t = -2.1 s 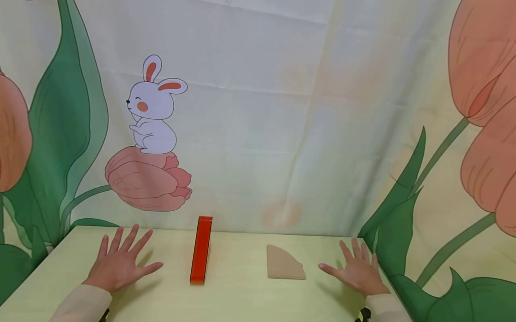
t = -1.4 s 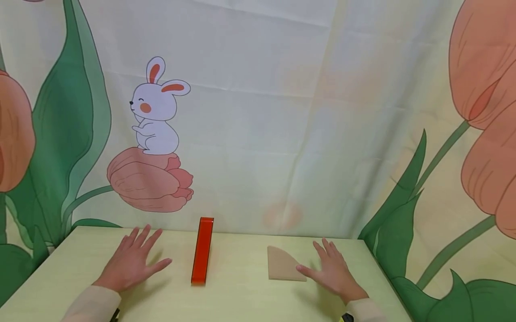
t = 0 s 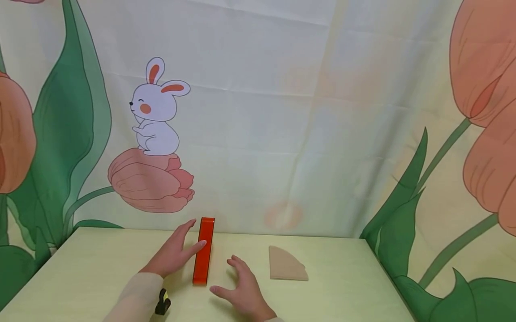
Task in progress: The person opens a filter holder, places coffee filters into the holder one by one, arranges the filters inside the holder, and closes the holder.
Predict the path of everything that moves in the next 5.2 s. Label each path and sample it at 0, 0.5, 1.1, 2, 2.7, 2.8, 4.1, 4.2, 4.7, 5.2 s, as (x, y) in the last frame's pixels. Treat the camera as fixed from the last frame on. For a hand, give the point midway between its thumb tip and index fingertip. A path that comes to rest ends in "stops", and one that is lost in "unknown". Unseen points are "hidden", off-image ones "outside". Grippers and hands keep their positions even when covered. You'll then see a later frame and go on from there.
orange filter holder with hinged translucent lid: (204, 252) (204, 252) (204, 252) (203, 252) (209, 254) (209, 255) (223, 292) (222, 295) (215, 300) (210, 298)
left hand: (202, 222) (205, 218) (212, 220) (212, 222) (209, 224) (209, 225) (211, 271) (212, 274) (209, 280) (204, 279)
right hand: (219, 259) (207, 249) (203, 244) (200, 246) (205, 252) (206, 253) (226, 280) (226, 281) (220, 288) (215, 287)

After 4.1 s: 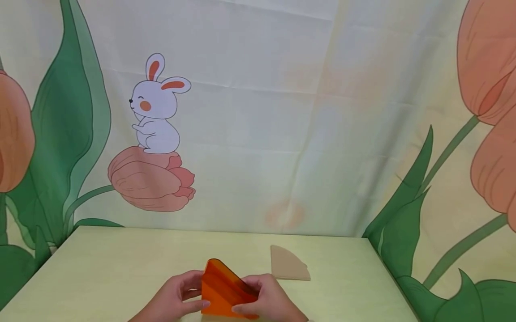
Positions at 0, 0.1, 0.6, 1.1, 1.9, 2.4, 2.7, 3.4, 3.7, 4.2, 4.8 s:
orange filter holder with hinged translucent lid: (224, 292) (224, 295) (217, 300) (212, 298) stops
left hand: (213, 271) (213, 274) (210, 280) (205, 279) (204, 278) (202, 279) (202, 275) (203, 280) stops
right hand: (228, 280) (228, 281) (222, 288) (217, 287) (214, 286) (196, 263) (191, 263) (229, 254) (248, 257) (265, 264) (270, 256)

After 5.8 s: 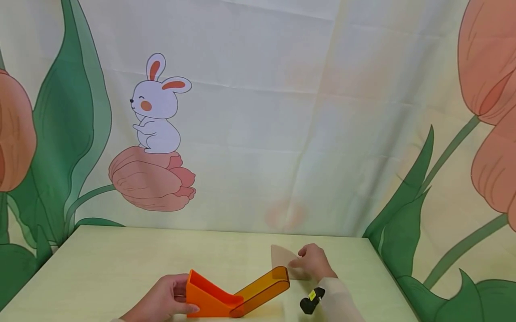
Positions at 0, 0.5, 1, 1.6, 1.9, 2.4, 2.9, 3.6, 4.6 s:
brown paper coffee filter: (286, 261) (285, 261) (285, 261) (287, 260) (287, 259) (287, 258) (287, 255) (285, 247) (268, 253)
right hand: (285, 249) (285, 252) (284, 251) (284, 250) (283, 249) (283, 244) (282, 240) (280, 234) (266, 236)

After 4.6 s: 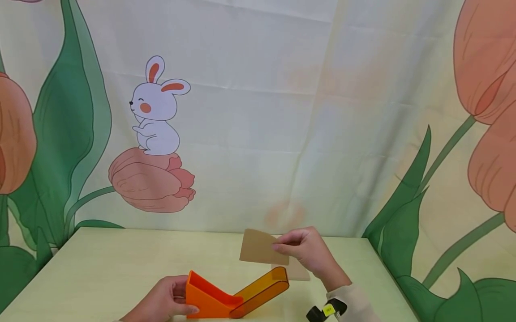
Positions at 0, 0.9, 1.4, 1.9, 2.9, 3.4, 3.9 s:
brown paper coffee filter: (262, 248) (246, 258) (235, 267) (227, 271) (215, 284) (213, 288) (212, 291)
right hand: (266, 236) (252, 245) (243, 252) (234, 256) (221, 268) (219, 274) (216, 281)

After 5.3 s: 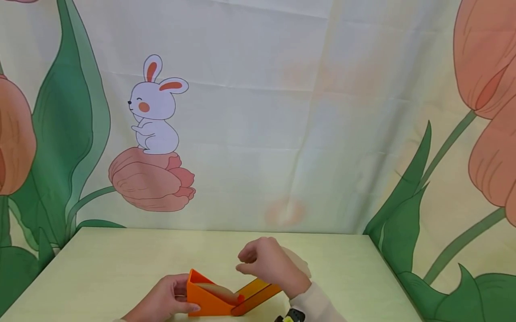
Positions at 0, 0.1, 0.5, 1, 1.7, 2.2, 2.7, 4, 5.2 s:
brown paper coffee filter: (298, 262) (298, 262) (298, 262) (298, 262) (285, 259) stops
right hand: (234, 253) (238, 245) (259, 235) (275, 241) (285, 246) stops

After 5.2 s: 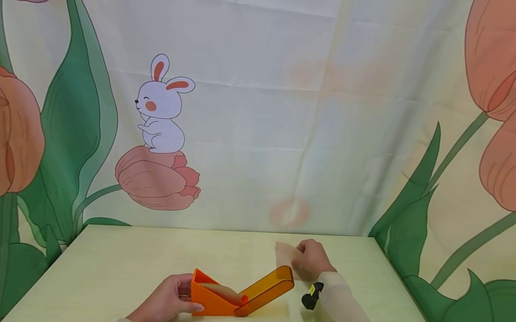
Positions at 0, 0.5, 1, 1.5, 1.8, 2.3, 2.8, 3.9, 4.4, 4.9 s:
brown paper coffee filter: (290, 258) (291, 253) (284, 249) (272, 243) (261, 244) (244, 254) (234, 267) (222, 278) (220, 281) (220, 286)
right hand: (285, 247) (287, 240) (279, 236) (270, 232) (262, 232) (247, 241) (236, 251) (225, 264) (223, 270) (223, 274)

